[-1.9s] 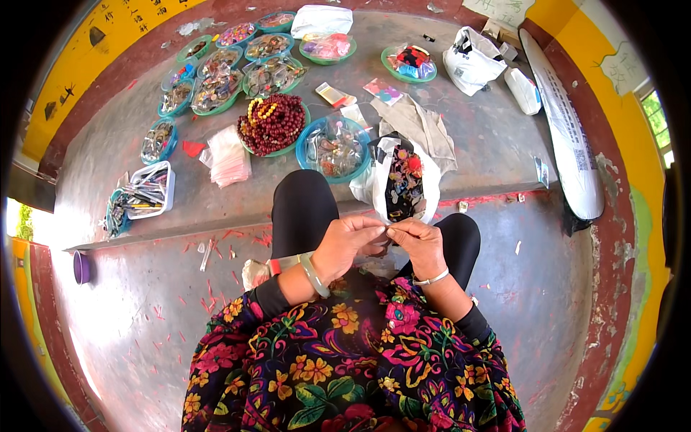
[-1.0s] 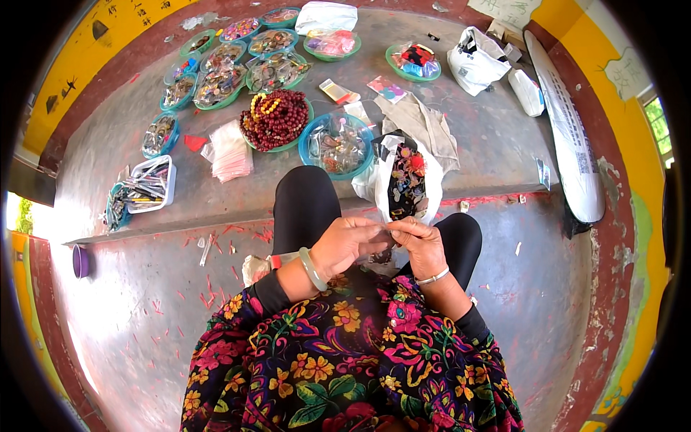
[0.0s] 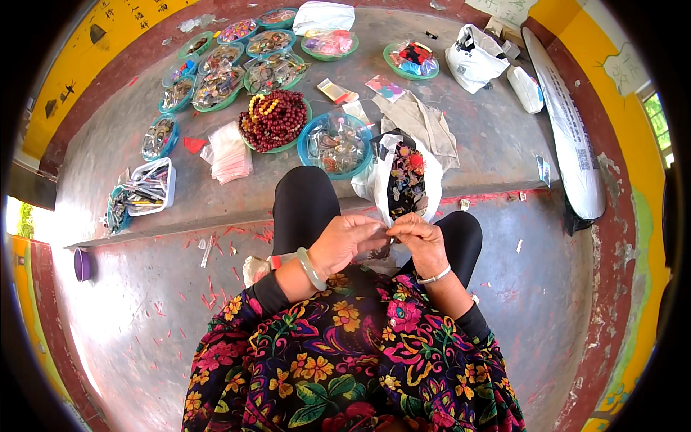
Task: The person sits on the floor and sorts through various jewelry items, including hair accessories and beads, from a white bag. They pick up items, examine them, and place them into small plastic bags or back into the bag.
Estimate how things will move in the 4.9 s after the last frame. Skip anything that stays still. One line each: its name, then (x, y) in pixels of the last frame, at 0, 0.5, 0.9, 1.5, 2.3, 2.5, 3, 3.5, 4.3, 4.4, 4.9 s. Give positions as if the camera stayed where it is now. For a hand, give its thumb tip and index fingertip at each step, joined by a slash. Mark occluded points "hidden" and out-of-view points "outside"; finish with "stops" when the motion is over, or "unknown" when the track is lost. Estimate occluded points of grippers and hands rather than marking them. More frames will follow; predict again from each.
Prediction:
small clear plastic bag: (379, 237) (383, 235) (385, 234) (388, 234) (381, 220) (380, 228) (383, 221) (390, 216) (393, 216) (398, 204) (390, 212)
black hair tie with ornament: (380, 248) (384, 243) (385, 246) (386, 246) (380, 216) (377, 232) (382, 223) (386, 215) (394, 215) (399, 202) (389, 209)
left hand: (374, 223)/(383, 225) (378, 225)/(388, 225) (376, 227)/(386, 227) (390, 234)/(389, 237) (371, 199)/(379, 204) (377, 204)/(381, 215) (371, 198)/(376, 213) (370, 212)/(378, 217) (368, 203)/(378, 220) (360, 199)/(373, 214) (382, 226)/(382, 223)
right hand: (396, 235)/(392, 229) (394, 229)/(397, 229) (398, 230)/(400, 233) (397, 229)/(400, 233) (407, 218)/(400, 225) (400, 227)/(395, 233) (407, 220)/(404, 226) (411, 222)/(408, 226) (406, 222)/(408, 207) (408, 219)/(409, 211) (398, 226)/(397, 219)

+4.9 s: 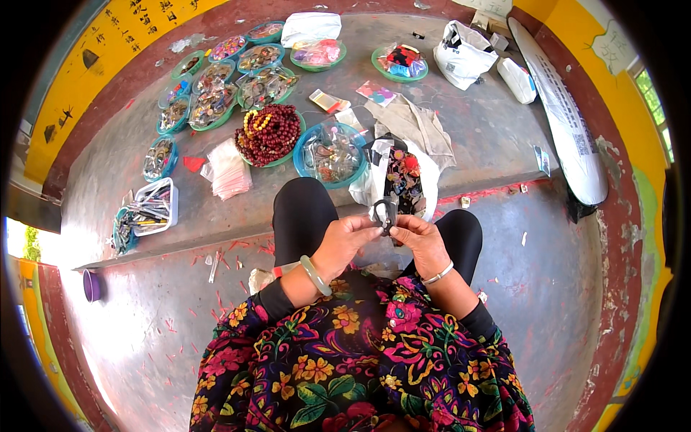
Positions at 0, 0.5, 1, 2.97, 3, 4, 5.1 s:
small clear plastic bag: (384, 216) (389, 220) (392, 231) hidden hidden hidden hidden
black hair tie with ornament: (383, 214) (388, 219) (392, 232) hidden hidden hidden hidden
stack of clear bags with red edge: (286, 269) (286, 269) (286, 269) (315, 267) (315, 267) (334, 238) (356, 246)
small black hair accessory: hidden hidden hidden (396, 248) (395, 249) (380, 236) (388, 236)
left hand: (378, 231)/(379, 228) (383, 231)/(383, 231) (384, 242)/(384, 241) (318, 263)/(320, 248) (319, 269)/(321, 253) (342, 230)/(343, 221) (368, 248)/(369, 230)
right hand: (393, 230)/(392, 222) (395, 231)/(394, 231) (398, 226)/(397, 227) (398, 237)/(392, 242) (397, 237)/(391, 241) (377, 224)/(374, 228) (375, 234)/(379, 232)

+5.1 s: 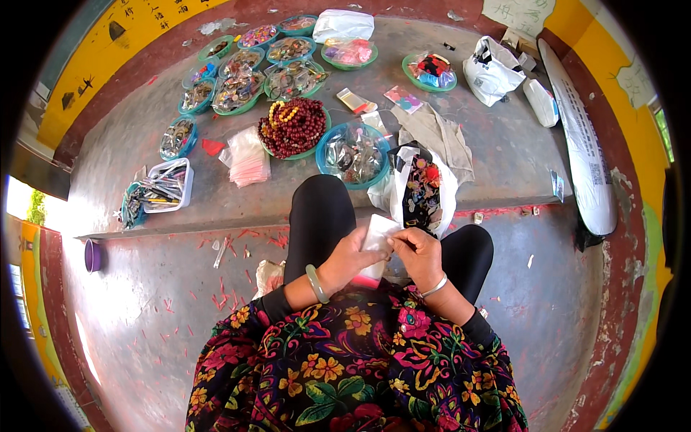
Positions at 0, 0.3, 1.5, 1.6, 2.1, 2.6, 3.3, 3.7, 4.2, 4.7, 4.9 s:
stack of clear bags with red edge: (375, 251) (378, 247) (325, 269) (327, 269) stops
small clear bag with red strip: hidden hidden hidden (417, 224) (415, 222) (389, 223) (397, 229) (395, 232) (401, 232) (401, 228) (395, 235)
left hand: (384, 254)/(387, 235) (385, 259)/(389, 234) (320, 275)/(331, 259) (319, 272)/(330, 255) (340, 254)/(348, 223) (381, 229)/(384, 231) (382, 240)/(385, 235) (380, 244)/(383, 240) (397, 244)/(401, 237) (387, 230)/(393, 218) (386, 224)/(397, 221)

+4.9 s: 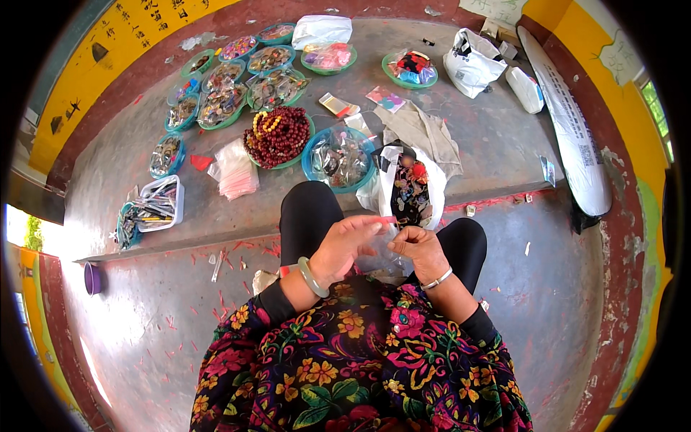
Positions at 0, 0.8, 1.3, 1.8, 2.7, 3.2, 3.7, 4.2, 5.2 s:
small clear bag with red strip: (383, 235) (373, 251) (374, 242) (376, 241) (373, 250) (345, 231) (342, 241) (342, 240) (347, 245)
left hand: (373, 226)/(384, 221) (377, 253)/(377, 251) (378, 237)/(376, 238) (373, 242)/(370, 240) (375, 245)/(377, 242) (348, 230)/(355, 226) (348, 241)/(354, 237) (349, 240)/(354, 236) (353, 247)/(357, 242)
right hand: (390, 245)/(396, 245) (381, 266)/(385, 265) (387, 251)/(385, 249) (393, 244)/(395, 236) (387, 255)/(390, 253) (429, 197)/(427, 190) (399, 225)/(397, 224) (408, 208)/(409, 208) (424, 195)/(422, 184)

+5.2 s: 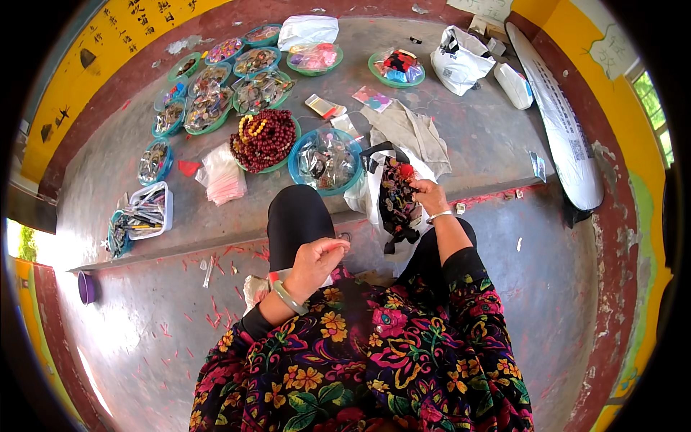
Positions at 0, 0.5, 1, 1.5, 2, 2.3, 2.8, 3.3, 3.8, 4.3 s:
small clear bag with red strip: (335, 248) (336, 249) (337, 248) (337, 250) (337, 251) (337, 251) (337, 252) (342, 249) (352, 248) (354, 251)
black hair tie with brown charm: hidden hidden (423, 193) (417, 205) (411, 209) (408, 209) (407, 201) (407, 201) (377, 238) (384, 236)
right hand: (412, 195)/(410, 184) (410, 192)/(413, 189) (424, 188)/(422, 190) (415, 192)/(415, 197) (407, 201)/(409, 198) (406, 204)/(407, 199) (407, 196)/(407, 198) (412, 201)/(406, 199) (382, 257)/(367, 232) (385, 240)/(377, 231)

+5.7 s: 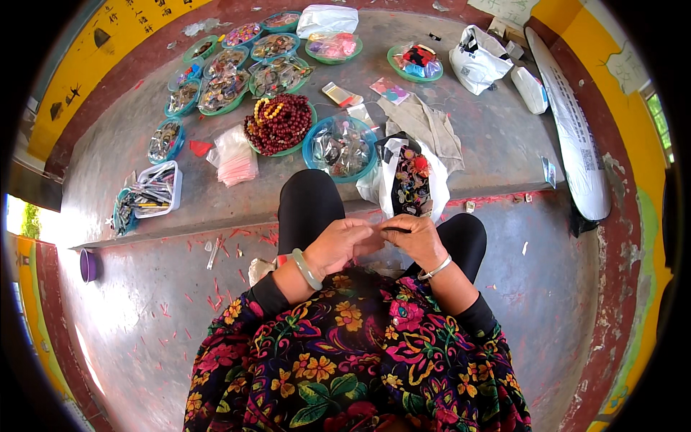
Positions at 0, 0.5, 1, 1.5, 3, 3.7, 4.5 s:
small clear bag with red strip: (368, 235) (371, 241) (373, 237) (373, 235) (374, 239) (377, 239) (376, 249)
black hair tie with brown charm: (393, 229) (393, 228) (392, 224) (384, 218) (384, 223) (391, 234) (395, 244)
left hand: (371, 229)/(382, 228) (378, 243)/(384, 238) (379, 238)/(384, 236) (377, 237)/(383, 232) (379, 244)/(387, 230) (378, 243)/(385, 242) (377, 255)/(386, 251)
right hand: (384, 235)/(381, 228) (382, 233)/(379, 223) (384, 232)/(378, 221) (388, 232)/(385, 227) (387, 235)/(395, 234) (399, 229)/(391, 222) (403, 247)/(399, 237)

